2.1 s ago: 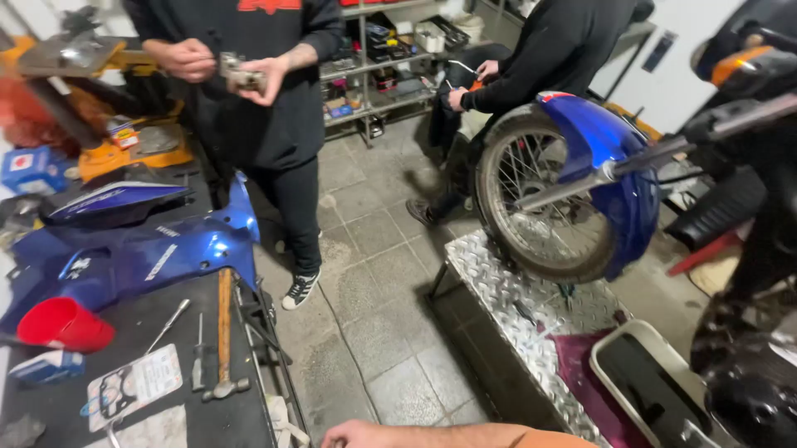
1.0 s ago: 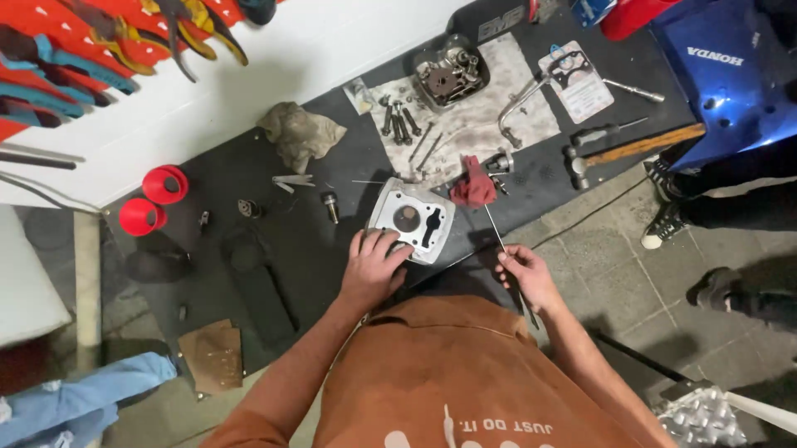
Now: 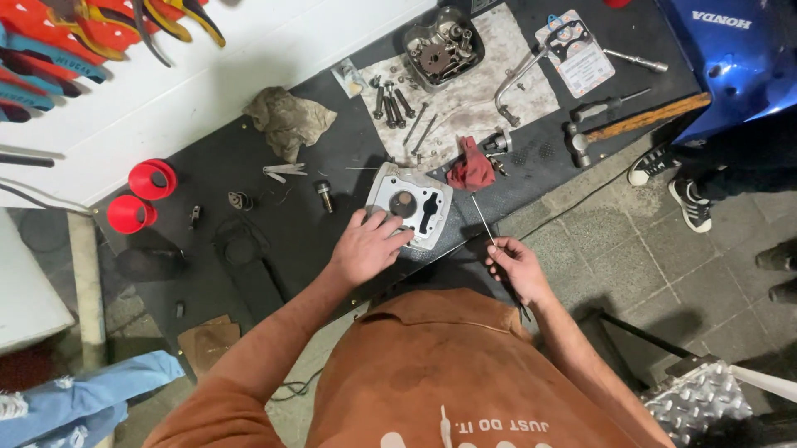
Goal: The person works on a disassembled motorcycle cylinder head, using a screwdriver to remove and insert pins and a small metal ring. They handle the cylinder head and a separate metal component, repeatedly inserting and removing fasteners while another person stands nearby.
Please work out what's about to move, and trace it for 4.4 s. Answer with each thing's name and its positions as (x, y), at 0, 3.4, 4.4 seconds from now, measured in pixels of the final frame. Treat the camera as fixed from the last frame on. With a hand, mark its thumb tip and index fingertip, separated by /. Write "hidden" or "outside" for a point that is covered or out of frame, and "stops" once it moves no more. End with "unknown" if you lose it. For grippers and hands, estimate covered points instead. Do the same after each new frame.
silver engine cylinder block: (408, 207) (461, 197) (412, 196)
black-handled knife: (496, 249) (503, 235) (471, 235)
right hand: (492, 248)/(488, 245) (508, 241)/(506, 238) (477, 243)/(478, 231)

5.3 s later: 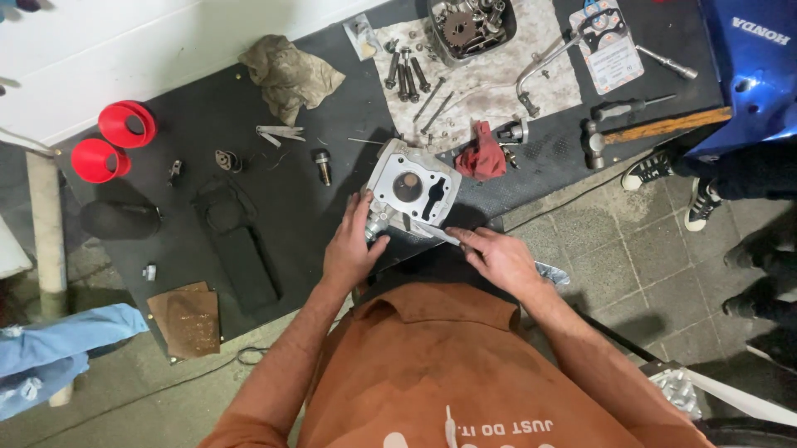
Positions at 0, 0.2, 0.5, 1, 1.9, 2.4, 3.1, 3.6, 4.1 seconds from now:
left hand: (386, 239)/(365, 192) (386, 240)/(371, 195) (441, 272)/(456, 245) (443, 276)/(462, 236) (442, 273)/(464, 237) (442, 272)/(464, 237) stops

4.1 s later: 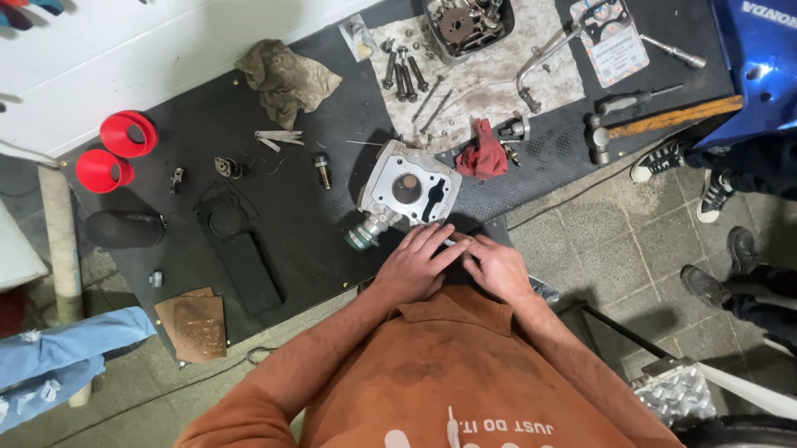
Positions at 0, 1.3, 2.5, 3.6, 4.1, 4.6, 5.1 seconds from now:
silver engine cylinder block: (408, 189) (408, 189) (408, 189) (422, 200) (421, 185) (415, 176) (409, 187)
black-handled knife: (453, 243) (450, 246) (452, 248) (504, 141) (452, 91) stops
red rag: (481, 152) (481, 152) (481, 152) (481, 152) (488, 151) (431, 194) (425, 205)
left hand: (439, 273)/(464, 240) (440, 271)/(465, 243) (440, 272)/(467, 239) (394, 237)/(364, 198) (410, 251)/(366, 205) (404, 218)/(395, 160) (404, 223)/(373, 158)
right hand: (464, 258)/(456, 235) (462, 263)/(457, 245) (459, 261)/(454, 241) (516, 162)/(529, 152) (496, 168)/(500, 147) (434, 204)/(446, 194) (424, 223)/(427, 210)

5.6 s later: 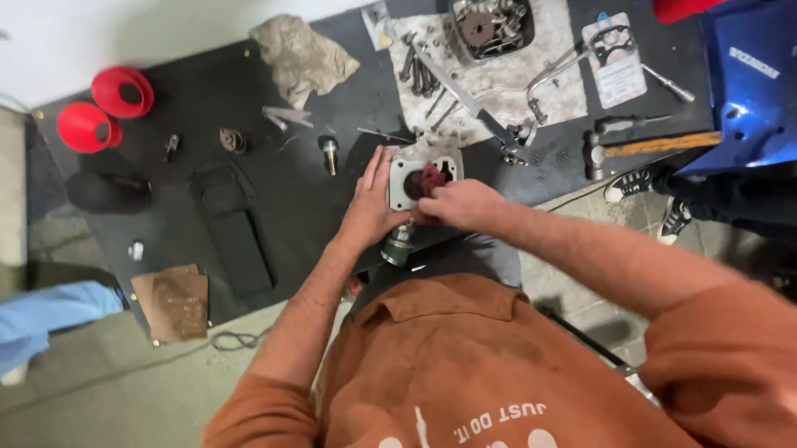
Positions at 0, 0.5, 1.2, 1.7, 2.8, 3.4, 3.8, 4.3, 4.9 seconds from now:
red rag: (432, 180) (431, 196) (399, 166) (419, 150) (433, 191) (416, 174) (435, 187) (424, 181) (417, 186)
left hand: (409, 220)/(387, 151) (408, 222)/(389, 149) (410, 216)/(373, 145) (376, 216)/(352, 192) (426, 219)/(377, 163) (426, 223)/(386, 162) (425, 226)/(392, 162) (426, 228)/(397, 164) (428, 226)/(398, 163)
right hand: (434, 223)/(431, 215) (433, 219)/(438, 207) (392, 203)/(390, 195) (426, 155)/(435, 153) (443, 184)/(440, 173) (424, 185)/(415, 173) (438, 193)/(429, 180) (436, 197)/(434, 192) (430, 203)/(431, 199)

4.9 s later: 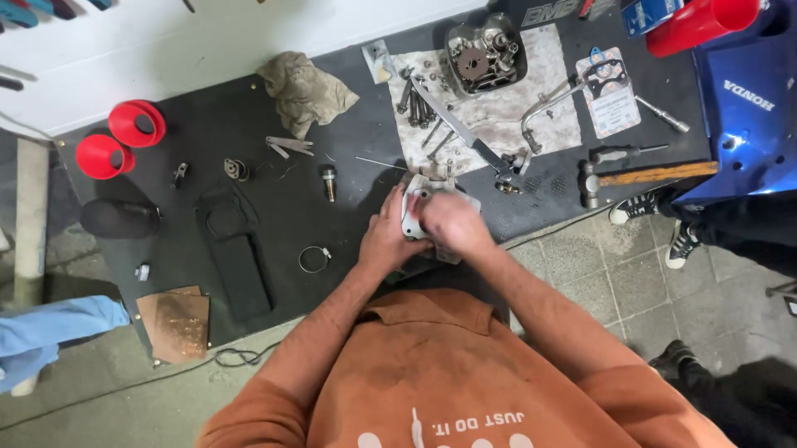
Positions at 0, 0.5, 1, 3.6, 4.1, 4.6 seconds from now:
red rag: (416, 207) (417, 201) (415, 198) (490, 172) (476, 165) (476, 165)
metal rocker arm assembly: hidden hidden hidden (788, 310) (788, 310) (759, 285)
right hand: (429, 223)/(430, 219) (427, 215)/(427, 210) (421, 214)/(421, 209) (522, 224)/(554, 201) (753, 360)/(774, 358) (715, 333)/(741, 325)

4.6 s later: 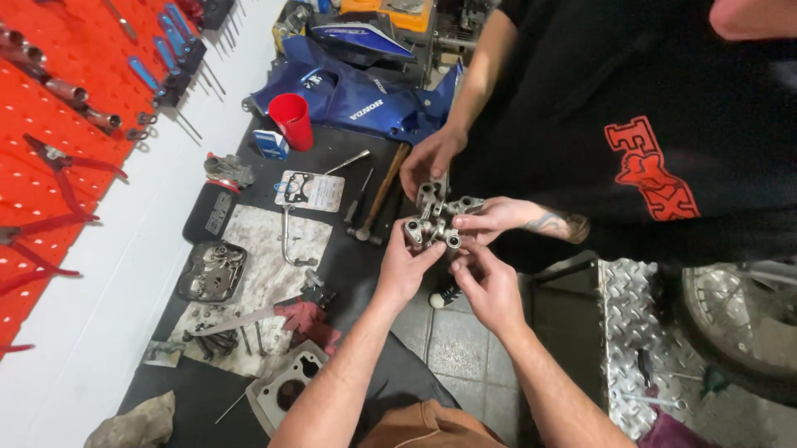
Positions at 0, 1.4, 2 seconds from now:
metal rocker arm assembly: (440, 219) outside (303, 395)
left hand: (441, 246)/(425, 224) outside/(285, 443) (301, 439)/(282, 388)
right hand: (456, 266)/(460, 245) (321, 365)/(320, 365) (338, 331)/(331, 343)

